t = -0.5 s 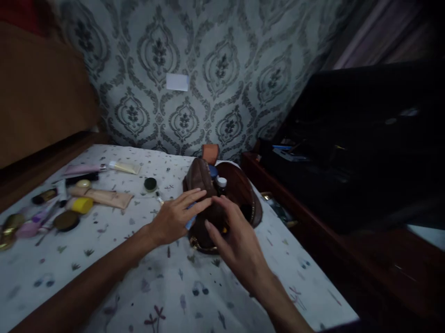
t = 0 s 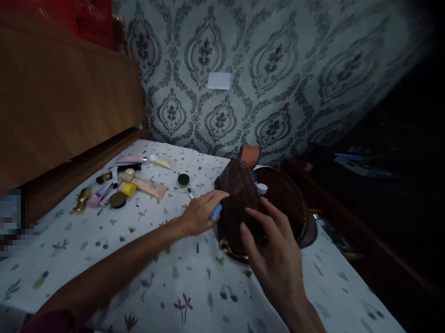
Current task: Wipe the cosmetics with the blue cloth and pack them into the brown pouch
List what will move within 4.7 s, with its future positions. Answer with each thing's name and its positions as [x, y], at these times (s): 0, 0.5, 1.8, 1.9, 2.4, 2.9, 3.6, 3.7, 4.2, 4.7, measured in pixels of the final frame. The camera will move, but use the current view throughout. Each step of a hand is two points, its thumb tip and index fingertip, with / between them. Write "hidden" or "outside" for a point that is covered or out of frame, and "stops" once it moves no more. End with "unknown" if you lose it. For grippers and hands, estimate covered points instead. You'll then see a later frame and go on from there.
blue cloth: [216, 212] [177, 180] [169, 202] [167, 204] [167, 206] [161, 209] stops
slim beige tube with silver cap: [191, 195] [191, 195] [191, 211] [190, 213] [189, 213] stops
left hand: [215, 210]/[229, 195] [178, 183]/[185, 180] [178, 199]/[181, 197] [176, 200]/[178, 198] [174, 201]/[176, 202] [175, 197]/[171, 203] [174, 200]/[172, 198] stops
right hand: [245, 225]/[246, 212] [187, 233]/[187, 216] [199, 220]/[190, 206] [197, 219]/[189, 207] [196, 220]/[189, 210] [196, 220]/[189, 213] [192, 219]/[192, 211] [191, 220]/[193, 210] [190, 220]/[191, 211] [190, 219]/[192, 225]

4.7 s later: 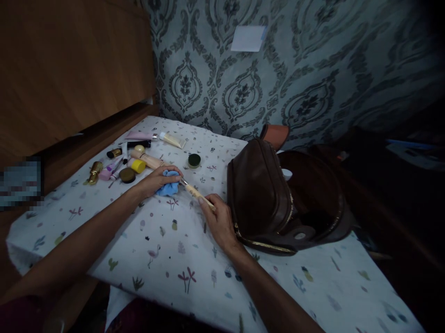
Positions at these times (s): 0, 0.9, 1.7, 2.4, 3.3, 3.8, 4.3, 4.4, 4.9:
blue cloth: [168, 185] [169, 185] [170, 184] [173, 185] [188, 199] [186, 208] [184, 208] [186, 207] [252, 200]
slim beige tube with silver cap: [197, 194] [199, 194] [195, 193] [192, 191] [206, 189] [207, 203] [214, 202] [218, 204] [382, 252]
left hand: [183, 178]/[181, 176] [183, 177]/[181, 177] [185, 177]/[181, 176] [185, 171]/[180, 176] [204, 197]/[198, 199] [202, 214]/[194, 212] [200, 209]/[196, 209] [201, 208]/[199, 207] [234, 196]/[292, 195]
right hand: [200, 200]/[202, 206] [202, 201]/[201, 197] [201, 200]/[198, 202] [198, 202]/[194, 205] [204, 201]/[207, 188] [218, 202]/[218, 202] [236, 206]/[237, 204] [242, 209]/[243, 208] [434, 284]/outside

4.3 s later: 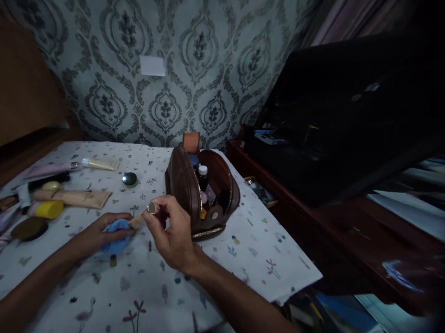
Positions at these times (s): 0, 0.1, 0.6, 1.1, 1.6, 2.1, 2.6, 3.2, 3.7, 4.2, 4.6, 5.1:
blue cloth: [118, 236] [120, 234] [171, 202] [174, 208] stops
slim beige tube with silver cap: [141, 217] [145, 217] [216, 211] [230, 160] [209, 150] [210, 163] [210, 163] [212, 168] [214, 168] [215, 171] [211, 172] [211, 171]
left hand: [135, 230]/[135, 231] [136, 227]/[138, 227] [159, 204]/[194, 188] [161, 203]/[195, 191] [164, 201]/[193, 190] [165, 201]/[194, 191] [168, 201]/[194, 189] [167, 202]/[193, 191] [166, 201]/[194, 191] [166, 202]/[194, 191] [163, 203]/[193, 192] [156, 209]/[194, 190]
right hand: [146, 216]/[150, 213] [149, 217]/[153, 214] [236, 219]/[244, 208] [245, 148]/[252, 153] [212, 137]/[217, 137] [209, 156]/[213, 157] [209, 153]/[212, 155] [215, 161]/[217, 162] [210, 166]/[215, 166] [210, 171]/[217, 170] [213, 166]/[214, 170] [217, 160]/[215, 166]

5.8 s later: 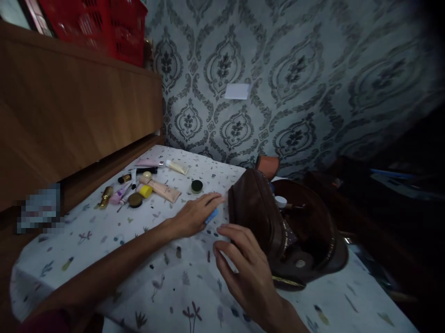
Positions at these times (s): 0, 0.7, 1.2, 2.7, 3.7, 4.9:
blue cloth: [211, 216] [174, 195] [150, 195] [167, 194] [155, 200] [134, 194]
large peach tube: [163, 191] [163, 191] [165, 192] [175, 182] stops
yellow-capped container: [145, 191] [145, 191] hidden hidden [157, 189] [156, 190]
left hand: [202, 216]/[225, 199] [174, 194]/[177, 190] [144, 180]/[147, 178] [161, 189]/[165, 188] [146, 188]/[148, 189] [139, 179]/[133, 178]
right hand: [221, 245]/[214, 251] [189, 238]/[182, 239] stops

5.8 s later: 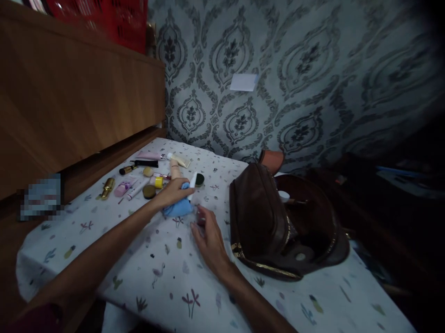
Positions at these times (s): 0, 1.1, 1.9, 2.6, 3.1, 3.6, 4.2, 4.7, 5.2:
blue cloth: [179, 204] [196, 213] [185, 200] [186, 204] [188, 191] [191, 197] [201, 209] [189, 196] [187, 194]
white tube with black cap: [193, 183] [201, 219] [198, 212] [201, 212] [200, 208] [205, 197] [210, 196] [200, 200] [202, 201]
left hand: [194, 189]/[188, 192] [188, 206]/[201, 208] [181, 195]/[189, 194] [187, 202]/[188, 202] [189, 185]/[185, 188] [192, 195]/[190, 190] [212, 210]/[205, 210] [198, 189]/[198, 183] [196, 188]/[194, 185]
right hand: [194, 224]/[196, 208] [200, 225]/[199, 221] [205, 223]/[201, 213] [211, 216]/[208, 213] [205, 216]/[205, 215] [213, 210]/[213, 210] [209, 213]/[211, 212] [204, 216]/[203, 212] [211, 209]/[209, 219]

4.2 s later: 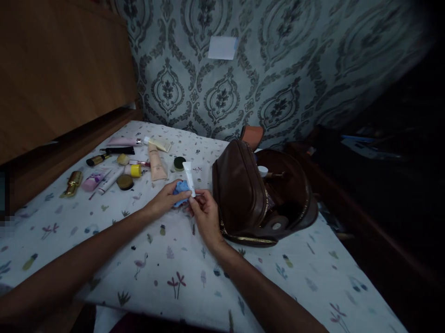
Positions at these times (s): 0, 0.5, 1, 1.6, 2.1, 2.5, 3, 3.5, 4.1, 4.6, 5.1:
blue cloth: [181, 193] [168, 182] [165, 179] [164, 180] [166, 182] [166, 181] [181, 199] [174, 193] [167, 188] [171, 196] hidden
white tube with black cap: [189, 179] [178, 184] [180, 185] [180, 185] [181, 185] [180, 185] [176, 179] [178, 184] [184, 186] [188, 190] [240, 170]
left hand: [193, 193]/[186, 194] [176, 173]/[177, 166] [174, 172]/[173, 169] [172, 171]/[170, 170] [174, 172]/[172, 171] [173, 170]/[172, 169] [192, 193]/[190, 188] unknown
right hand: [189, 197]/[192, 195] [185, 200]/[185, 196] [191, 192]/[190, 202] [188, 200]/[194, 190] [195, 192]/[192, 208] [193, 192]/[190, 208] [189, 196]/[190, 208] [187, 200]/[190, 208] [191, 201]/[192, 199] [196, 199]/[193, 199] [253, 177]/[250, 171]

